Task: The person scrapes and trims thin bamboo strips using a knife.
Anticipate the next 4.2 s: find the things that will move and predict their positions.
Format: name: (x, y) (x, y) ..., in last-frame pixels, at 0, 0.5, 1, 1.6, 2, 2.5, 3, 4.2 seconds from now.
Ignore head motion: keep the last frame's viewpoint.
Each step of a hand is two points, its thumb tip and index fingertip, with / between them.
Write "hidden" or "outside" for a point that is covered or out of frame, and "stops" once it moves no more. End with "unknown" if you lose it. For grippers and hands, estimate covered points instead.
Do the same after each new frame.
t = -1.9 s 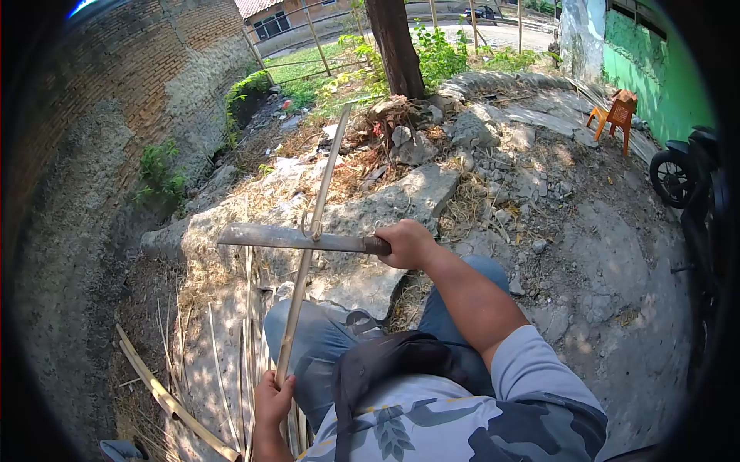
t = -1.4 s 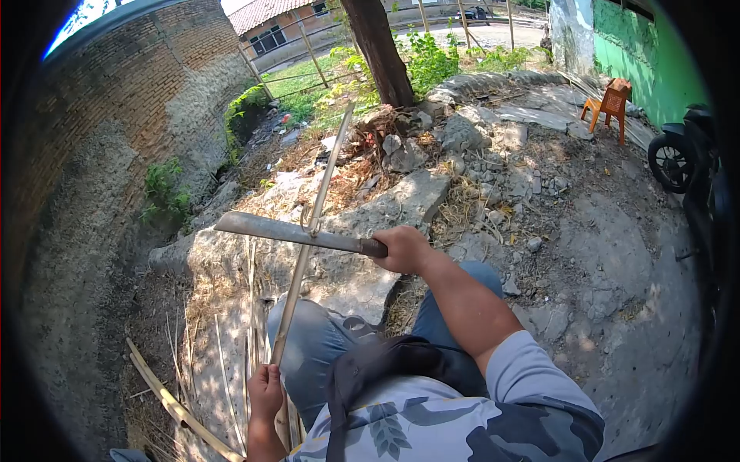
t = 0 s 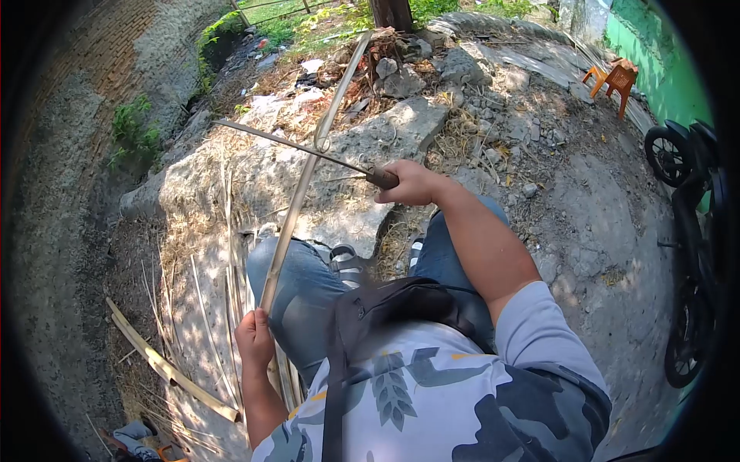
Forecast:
long knife with brown handle: (310, 150) (289, 218) (293, 159) (293, 158) (285, 177) (295, 152) (282, 187) (285, 207)
thin bamboo strip with curled shaving: (309, 171) (303, 172) (295, 174) (289, 173) (282, 175) (292, 174) stops
right hand: (382, 196)/(383, 190) (366, 193)/(367, 185) (360, 200)/(365, 189) (372, 179)/(379, 171) (359, 198)/(364, 188) (375, 176)/(377, 170) (364, 198)/(367, 189) (369, 201)/(366, 192)

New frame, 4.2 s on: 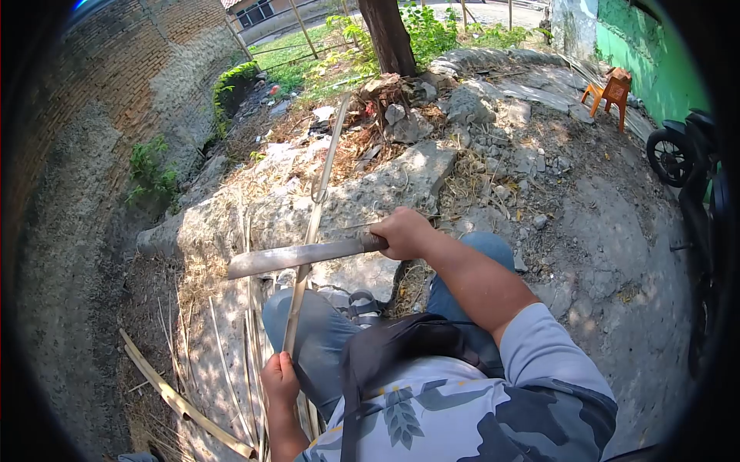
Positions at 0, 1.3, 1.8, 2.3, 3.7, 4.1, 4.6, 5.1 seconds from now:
long knife with brown handle: (306, 254) (317, 211) (311, 280) (310, 206) (310, 267) (319, 201) (320, 208) (314, 260)
thin bamboo strip with curled shaving: (314, 224) (316, 231) (323, 234) (306, 226) (332, 228) (327, 236) stops
left hand: (283, 353)/(289, 365) (284, 360)/(288, 374) (285, 358)/(286, 373) (276, 360)/(282, 374) (292, 347)/(296, 363) (278, 364)/(281, 377) stops
right hand: (385, 247)/(383, 239) (388, 231)/(389, 223) (384, 258)/(380, 252) (385, 230)/(387, 221) (384, 252)/(382, 245) (389, 222)/(394, 213) (391, 229)/(395, 222) (390, 242)/(387, 237)

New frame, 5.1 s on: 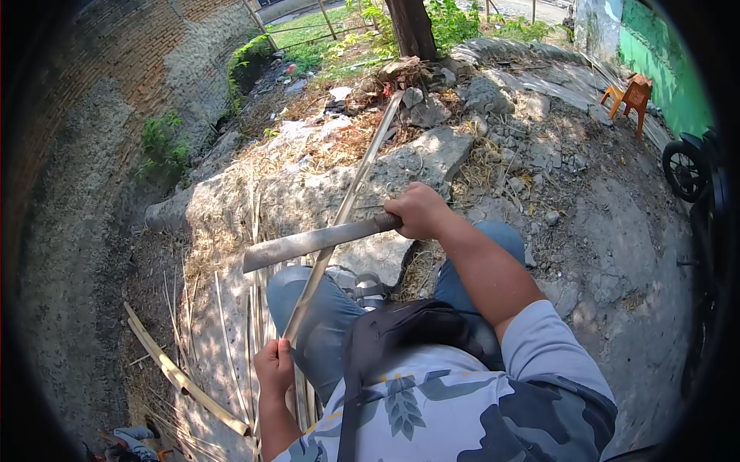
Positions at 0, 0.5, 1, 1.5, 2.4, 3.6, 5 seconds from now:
long knife with brown handle: (323, 238) (320, 224) (314, 256) (337, 169) (328, 218) (317, 236) (319, 246)
thin bamboo strip with curled shaving: (342, 215) (334, 201) (340, 193) (337, 211) (349, 215) (347, 205) (341, 209)
left hand: (284, 339)/(285, 354) (275, 334)/(278, 349) (285, 322)/(290, 338) (282, 337)/(284, 354) (289, 335)/(289, 352) (293, 329)/(295, 345) (291, 331)/(295, 346)
right hand: (401, 225)/(398, 219) (403, 221)/(400, 212) (394, 229)/(392, 222) (408, 204)/(409, 196) (406, 219)/(404, 211) (396, 233)/(393, 223) (397, 234)/(393, 227)

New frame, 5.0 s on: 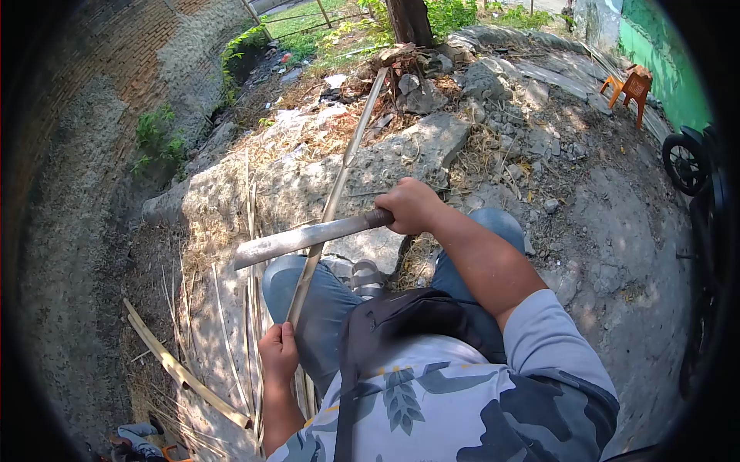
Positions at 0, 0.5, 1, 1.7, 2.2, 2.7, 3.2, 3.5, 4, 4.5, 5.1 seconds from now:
long knife with brown handle: (313, 234) (311, 234) (310, 231) (307, 232) (311, 201) (323, 177) (313, 227) (310, 204) (318, 197) (312, 240) (314, 242)
thin bamboo strip with curled shaving: (335, 196) (334, 195) (332, 194) (331, 188) (317, 188) (322, 197) (328, 201) (324, 192) (319, 200) (326, 197) (329, 195)
right hand: (393, 221)/(389, 214) (390, 221)/(389, 214) (392, 222)/(387, 214) (390, 223)/(385, 213) (397, 210)/(393, 201) (402, 198)/(402, 190) (393, 214)/(391, 207) (397, 212)/(393, 204) (399, 206)/(396, 199) (390, 226)/(386, 221) (392, 227)/(387, 220)

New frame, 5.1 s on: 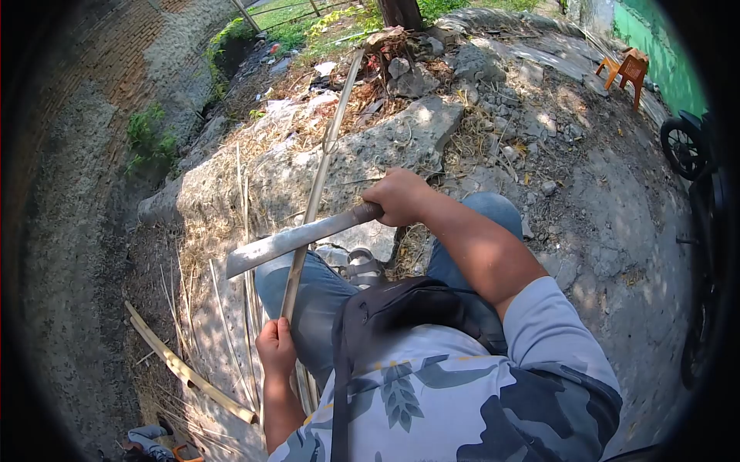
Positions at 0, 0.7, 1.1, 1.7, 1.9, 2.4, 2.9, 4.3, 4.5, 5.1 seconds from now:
long knife with brown handle: (304, 234) (301, 216) (307, 203) (304, 222) (305, 219) (306, 223) (297, 233) (315, 147) (297, 230) (303, 167)
thin bamboo strip with curled shaving: (318, 185) (302, 192) (292, 194) (298, 195) (299, 193) (299, 196) (312, 187) (312, 187) (319, 177) (300, 181)
left hand: (282, 318)/(289, 331) (280, 319)/(287, 332) (270, 324)/(279, 336) (272, 324)/(281, 336) (275, 322)/(282, 333) (272, 323)/(279, 335) (272, 317)/(277, 330) (268, 323)/(273, 334) (275, 312)/(280, 323) (270, 320)/(279, 331)
right hand: (384, 215)/(378, 208) (382, 207)/(380, 199) (392, 196)/(386, 189) (387, 207)/(380, 201) (387, 205)/(381, 201) (386, 207)/(380, 202) (378, 213)/(374, 205) (396, 177)/(395, 170) (380, 210)/(379, 203) (390, 189)/(386, 178)

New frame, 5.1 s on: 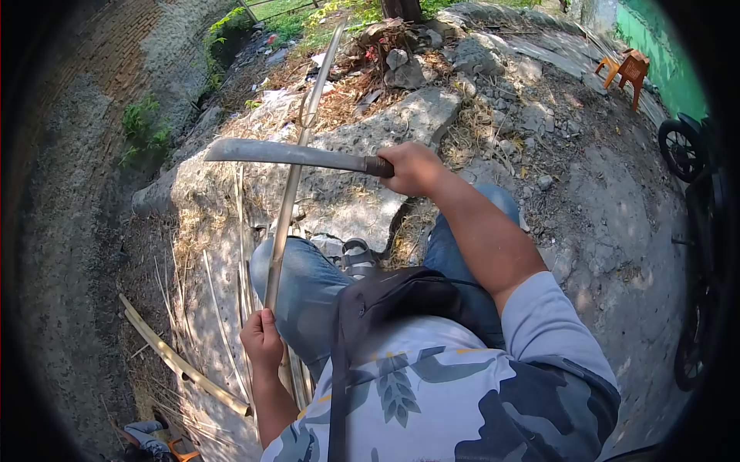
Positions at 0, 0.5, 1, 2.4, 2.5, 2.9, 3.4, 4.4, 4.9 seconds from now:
long knife with brown handle: (299, 155) (295, 197) (293, 192) (299, 213) (300, 212) (300, 213) (300, 213) (297, 169) (311, 137)
thin bamboo strip with curled shaving: (296, 169) (294, 167) (277, 165) (284, 179) (285, 179) (284, 181) (284, 180) (285, 162) (308, 176)
right hand: (387, 178)/(383, 166) (384, 187)/(379, 179) (376, 192)/(377, 182) (379, 206)/(375, 198) (381, 206)/(375, 200) (380, 207)/(376, 201) (379, 204)/(375, 199) (387, 174)/(386, 165) (391, 167)/(389, 158)

